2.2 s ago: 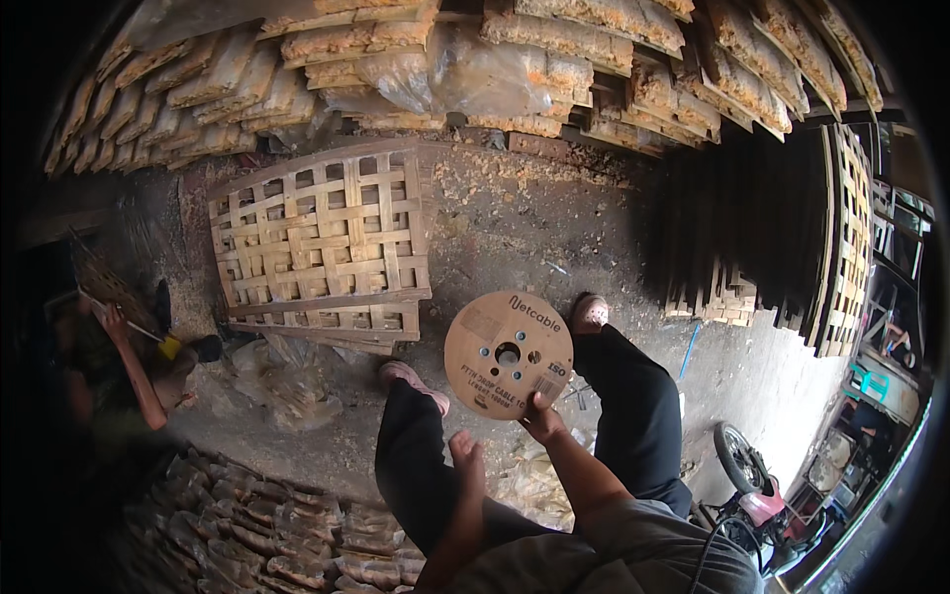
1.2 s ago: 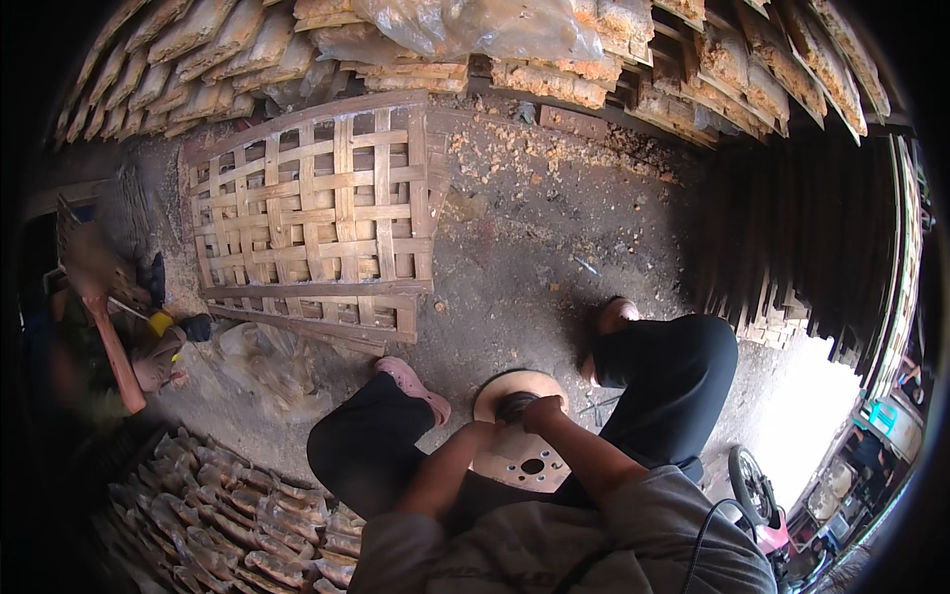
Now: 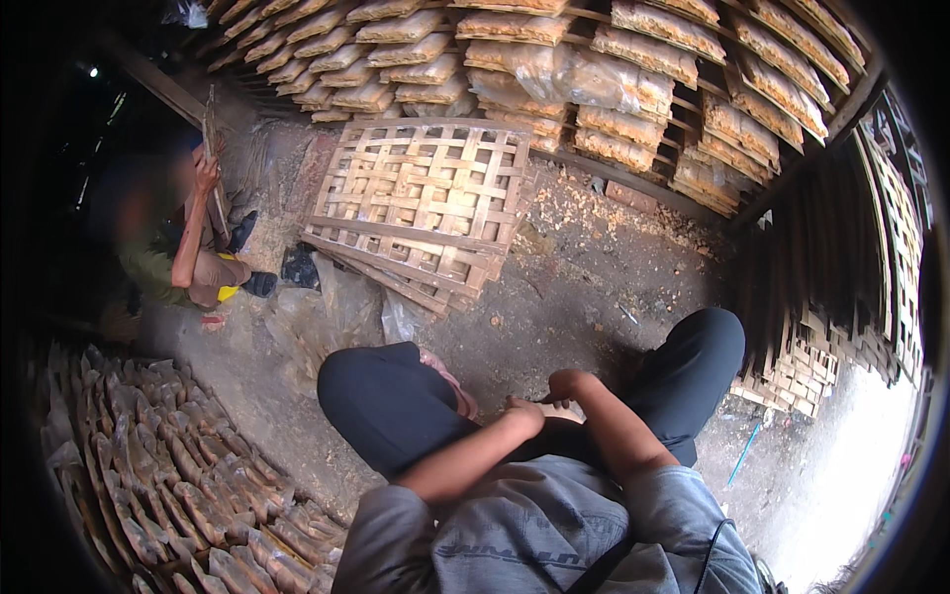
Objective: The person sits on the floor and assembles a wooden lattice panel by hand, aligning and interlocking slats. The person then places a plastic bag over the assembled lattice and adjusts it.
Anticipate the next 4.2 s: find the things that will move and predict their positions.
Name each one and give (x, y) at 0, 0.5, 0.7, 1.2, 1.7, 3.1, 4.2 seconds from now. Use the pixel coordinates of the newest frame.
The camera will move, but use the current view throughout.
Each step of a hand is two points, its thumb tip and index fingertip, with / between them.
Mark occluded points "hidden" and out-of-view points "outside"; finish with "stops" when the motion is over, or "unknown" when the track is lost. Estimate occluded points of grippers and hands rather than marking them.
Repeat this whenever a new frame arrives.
woven bamboo lattice panel: (419, 187) (419, 181) (419, 182) (420, 161) (557, 125) (582, 340) (587, 335)
left hand: (528, 426)/(523, 422) (545, 377)/(540, 364) (547, 373)/(545, 368) (537, 385)/(534, 374) (531, 379)/(534, 357) (527, 339)/(520, 323) (532, 345)/(526, 335)
right hand: (542, 411)/(556, 407) (521, 214)/(523, 218) (507, 213)/(528, 219) (489, 182)/(486, 179) (821, 215)/(802, 171) (631, 297)/(632, 274) (659, 274)/(664, 257)

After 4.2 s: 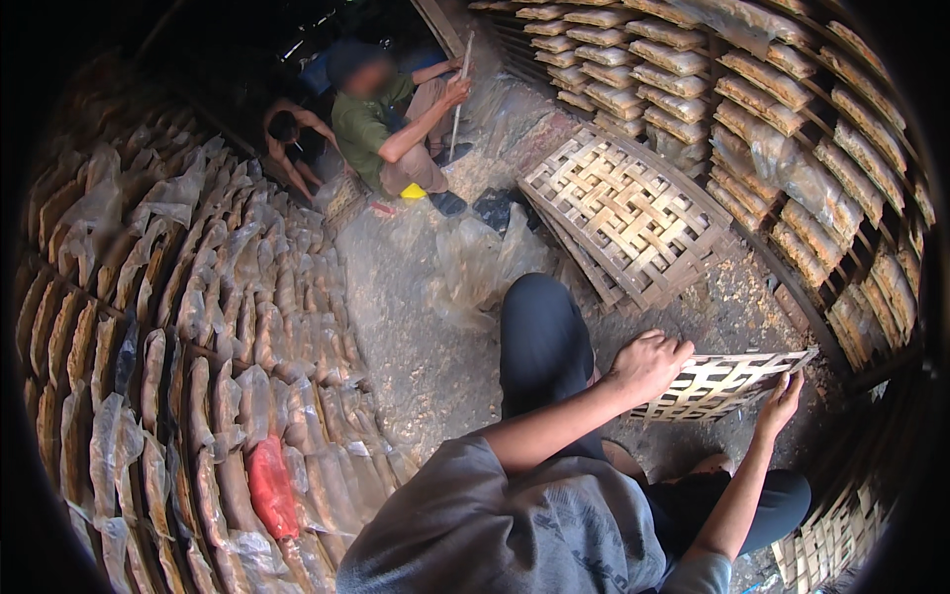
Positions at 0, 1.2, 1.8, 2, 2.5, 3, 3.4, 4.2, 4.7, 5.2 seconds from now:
left hand: (676, 363)/(678, 351) (662, 355)/(665, 346) (670, 355)/(662, 350) (671, 357)/(662, 350) (671, 357)/(661, 352) (666, 356)/(655, 350) (666, 355)/(657, 348) (669, 368)/(661, 359) (670, 375)/(659, 367) (670, 376)/(660, 369)
right hand: (786, 376)/(797, 365) (761, 381)/(780, 362) (761, 376)/(775, 366) (762, 376)/(776, 366) (762, 376)/(777, 365) (755, 379)/(773, 361) (764, 370)/(779, 357) (766, 372)/(777, 368) (765, 376)/(777, 362) (776, 375)/(789, 363)

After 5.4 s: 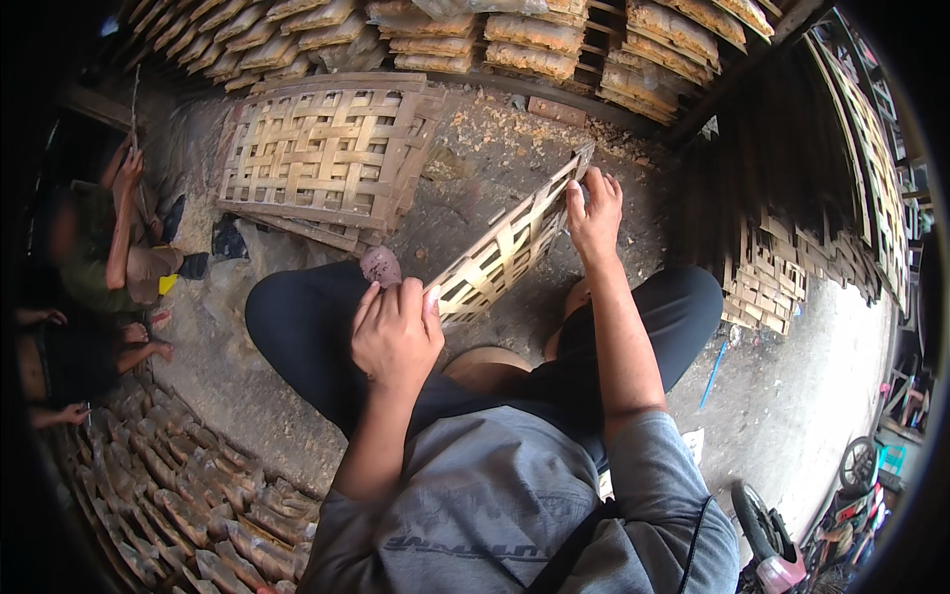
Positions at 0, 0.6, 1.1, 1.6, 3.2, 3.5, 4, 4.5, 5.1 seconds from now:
woven bamboo lattice panel: (502, 252) (473, 242) (468, 237) (465, 234) (474, 141) (434, 141) (452, 146) (465, 168) (462, 162)
left hand: (431, 289)/(413, 296) (404, 264)/(385, 267) (395, 260)/(377, 267) (388, 263)/(371, 272) (447, 175)/(435, 174) (408, 180)/(399, 181) (425, 176)/(417, 181) (408, 204)/(405, 196) (401, 191)/(390, 187)
right hand: (571, 182)/(583, 184) (545, 224)/(542, 225) (537, 218)/(534, 214) (526, 214)/(524, 208) (521, 301)/(525, 311) (531, 367)/(522, 368) (551, 317)/(542, 319) (535, 292)/(532, 279) (501, 263)/(492, 255)

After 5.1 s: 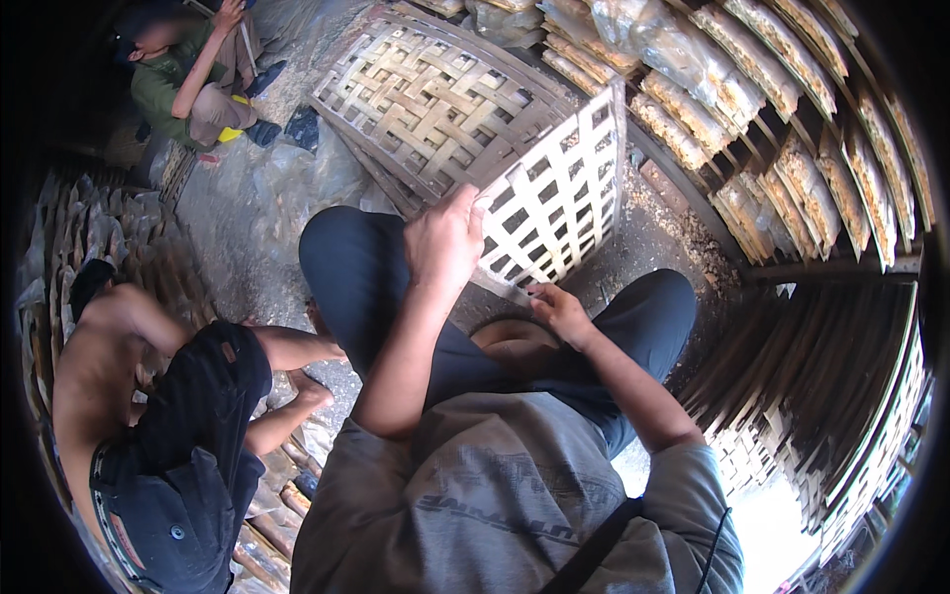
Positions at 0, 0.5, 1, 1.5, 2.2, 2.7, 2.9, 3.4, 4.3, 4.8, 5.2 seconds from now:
left hand: (480, 208)/(472, 197) (468, 225)/(458, 209) (466, 233)/(457, 217) (489, 237)/(480, 223) (480, 233)/(471, 222) (490, 233)/(482, 216) (486, 234)/(478, 220) (473, 239)/(462, 226) (480, 252)/(471, 230) stops
right hand: (534, 301)/(531, 289) (517, 294)/(513, 293) (509, 290)/(503, 291) (513, 295)/(511, 294) (511, 290)/(507, 293) (503, 296)/(503, 292) (507, 290)/(506, 290) (506, 296)/(507, 293) (499, 297)/(501, 295) (498, 298)/(497, 296) (505, 290)/(493, 291)

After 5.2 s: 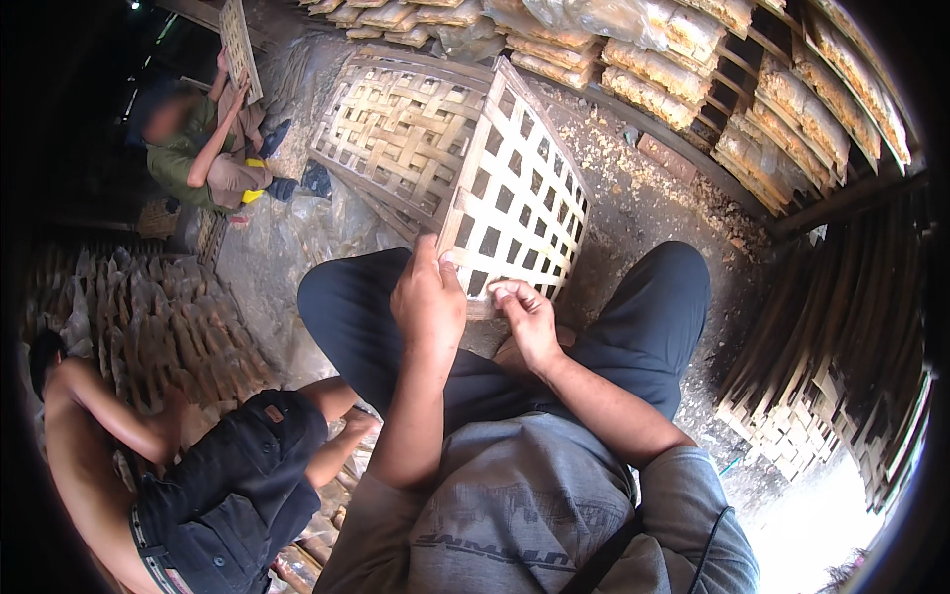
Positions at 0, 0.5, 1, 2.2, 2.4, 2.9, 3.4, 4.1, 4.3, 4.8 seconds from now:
right hand: (498, 293)/(486, 295) (490, 301)/(485, 302) (484, 300)/(490, 305) (475, 302)/(466, 299) (470, 298)/(463, 298) (468, 298)/(461, 297) (476, 295)/(485, 292) (483, 294)/(479, 285) (484, 292)/(476, 282) (493, 290)/(499, 289)

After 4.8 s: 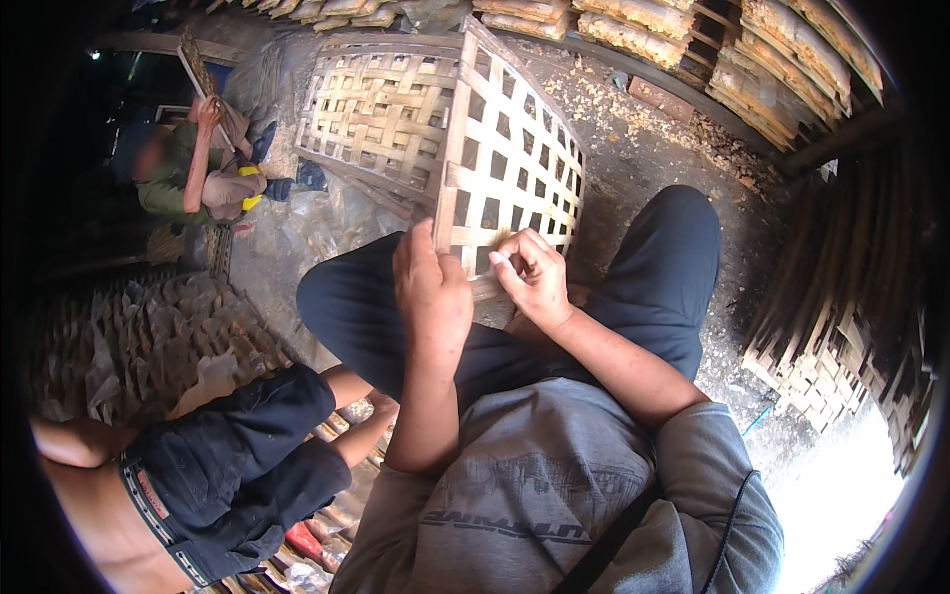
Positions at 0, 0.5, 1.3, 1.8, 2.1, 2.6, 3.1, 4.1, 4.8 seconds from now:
woven bamboo lattice panel: (512, 156) (509, 158) (479, 209) (482, 227) (486, 230) (480, 220) (497, 244) (489, 242) (494, 230)
left hand: (443, 251)/(434, 224) (436, 253)/(429, 223) (403, 308)/(404, 297) (427, 329)/(417, 318) (412, 269)/(406, 252) (440, 134)/(444, 81) (424, 205)/(397, 157) (413, 226)/(379, 190) (421, 225)/(385, 188)
right hand: (491, 259)/(497, 258) (477, 248)/(489, 243) (543, 197)/(547, 178) (503, 143)/(497, 116) (521, 144)/(509, 115) (544, 143)/(533, 121) (534, 151)/(497, 109) (554, 132)/(557, 128) (558, 133)/(555, 133)

